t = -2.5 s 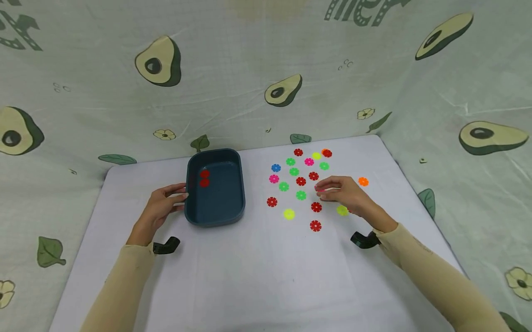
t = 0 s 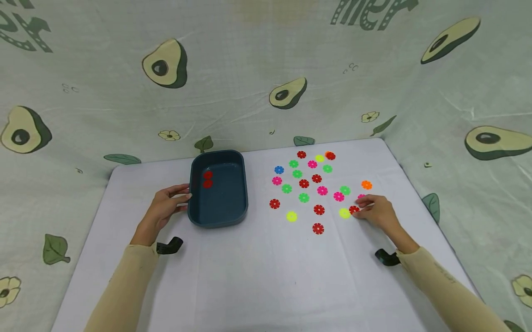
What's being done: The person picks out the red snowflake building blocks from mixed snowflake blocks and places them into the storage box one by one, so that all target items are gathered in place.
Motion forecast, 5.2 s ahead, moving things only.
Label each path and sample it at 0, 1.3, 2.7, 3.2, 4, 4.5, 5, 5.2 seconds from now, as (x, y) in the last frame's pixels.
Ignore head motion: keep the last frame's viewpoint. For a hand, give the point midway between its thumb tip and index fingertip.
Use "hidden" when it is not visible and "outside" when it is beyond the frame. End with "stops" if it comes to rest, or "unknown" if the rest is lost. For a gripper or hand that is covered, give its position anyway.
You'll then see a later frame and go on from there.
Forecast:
red snowflake block: (354, 210) (355, 207) (305, 189) (284, 186) (246, 188) (228, 189) (214, 189) (211, 189)
right hand: (361, 212) (361, 208) (310, 188) (287, 186) (248, 187) (229, 188) (215, 188) (211, 189)

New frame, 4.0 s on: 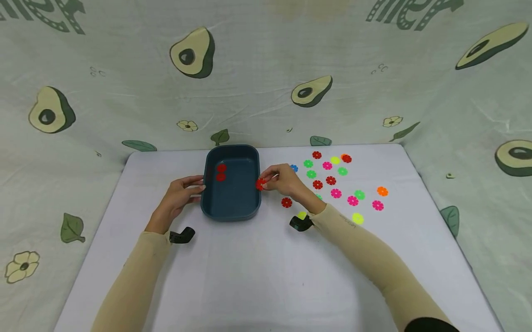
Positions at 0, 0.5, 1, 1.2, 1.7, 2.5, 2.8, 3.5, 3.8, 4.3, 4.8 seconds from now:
red snowflake block: (261, 184) (243, 184) (229, 184) (225, 183) (222, 183) (220, 187) stops
right hand: (263, 183) (244, 183) (229, 183) (225, 183) (222, 183) (221, 186) (220, 186) (221, 182) (224, 179) (238, 180) (271, 183)

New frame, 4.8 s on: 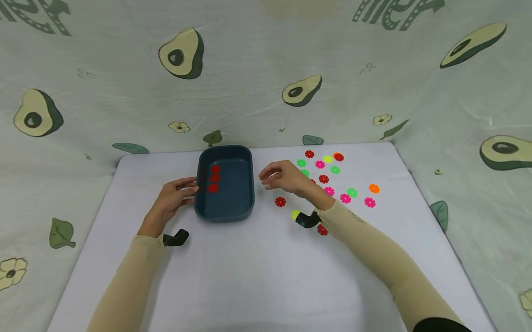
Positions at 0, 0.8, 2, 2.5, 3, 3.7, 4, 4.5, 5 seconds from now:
red snowflake block: (324, 211) (324, 211) (324, 211) (323, 209) (324, 209) (324, 209) (324, 210) (323, 212) (315, 204)
right hand: (263, 182) (318, 195) (333, 207) (328, 207) (326, 208) (324, 210) (324, 211) (326, 212) (318, 203)

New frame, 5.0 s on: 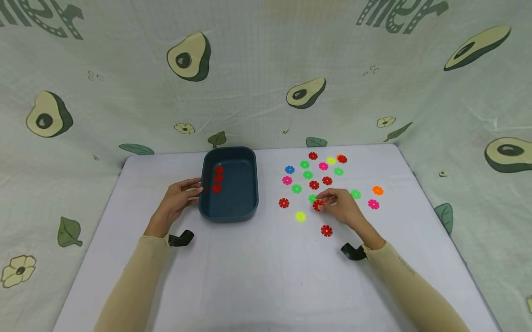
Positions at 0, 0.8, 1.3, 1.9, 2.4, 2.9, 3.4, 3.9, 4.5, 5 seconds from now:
red snowflake block: (318, 206) (301, 195) (287, 191) (267, 187) (252, 185) (234, 183) (223, 182) (217, 187) (215, 195) (215, 198)
right hand: (321, 204) (304, 194) (289, 190) (268, 187) (251, 185) (234, 183) (223, 182) (217, 185) (215, 195) (215, 197)

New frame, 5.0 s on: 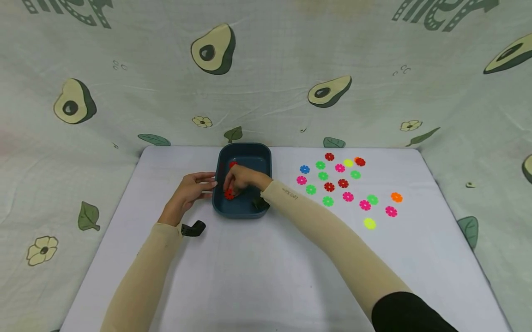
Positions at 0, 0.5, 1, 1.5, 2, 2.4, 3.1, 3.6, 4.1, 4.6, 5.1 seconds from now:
right hand: (229, 193) (228, 192) (227, 189) (233, 180) (257, 175) (280, 180) (315, 196) (334, 210) (341, 218) (345, 228) (341, 236)

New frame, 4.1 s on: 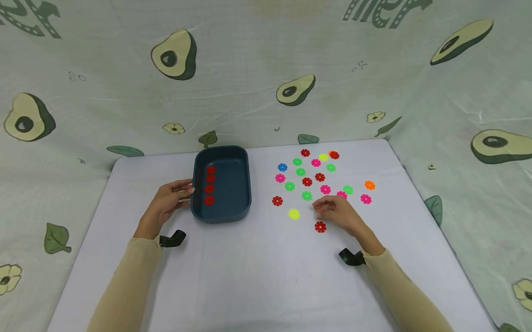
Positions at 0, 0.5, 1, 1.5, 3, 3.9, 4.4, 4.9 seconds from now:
red snowflake block: (320, 227) (320, 227) (320, 226) (321, 225) (296, 206) (269, 188) (252, 180) (235, 180)
right hand: (318, 212) (322, 221) (319, 228) (320, 230) (300, 206) (272, 187) (254, 179) (236, 179)

